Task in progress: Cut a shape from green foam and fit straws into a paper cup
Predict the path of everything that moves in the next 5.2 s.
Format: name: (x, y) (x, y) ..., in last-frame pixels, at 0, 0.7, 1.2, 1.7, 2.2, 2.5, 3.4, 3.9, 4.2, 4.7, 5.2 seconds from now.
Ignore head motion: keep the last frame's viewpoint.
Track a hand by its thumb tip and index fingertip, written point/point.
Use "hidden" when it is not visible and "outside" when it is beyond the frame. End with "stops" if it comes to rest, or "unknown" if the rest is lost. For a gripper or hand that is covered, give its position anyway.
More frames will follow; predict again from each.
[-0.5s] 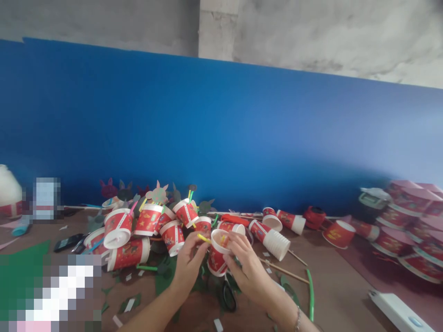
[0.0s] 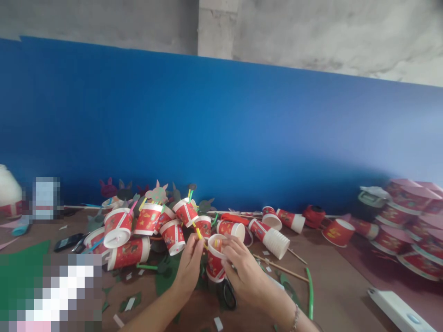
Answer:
red paper cup: (217, 257) (219, 261) (225, 270) (223, 262) (213, 252) (217, 256) (224, 276) (226, 279) (225, 278) (226, 276) (223, 268)
yellow straw: (204, 242) (210, 256) (211, 276) (207, 265) (196, 250) (201, 255) (215, 268) (216, 271) (216, 269) (215, 266) (210, 258)
left hand: (203, 240)/(207, 240) (224, 275)/(227, 250) (222, 284)/(225, 253) (225, 277)/(225, 250) (223, 270)/(221, 250) (221, 271)/(223, 250) (225, 292)/(234, 265) (234, 307)/(237, 271) (231, 305)/(237, 270) (230, 305)/(235, 263) (230, 293)/(229, 257)
right hand: (227, 259)/(216, 255) (229, 256)/(224, 256) (236, 256)/(231, 249) (233, 247)/(229, 242) (232, 239)/(233, 248) (238, 244)/(235, 237) (229, 272)/(225, 272) (231, 275)/(220, 280) (232, 276)/(227, 283) (231, 278)/(221, 278) (228, 254)/(225, 259)

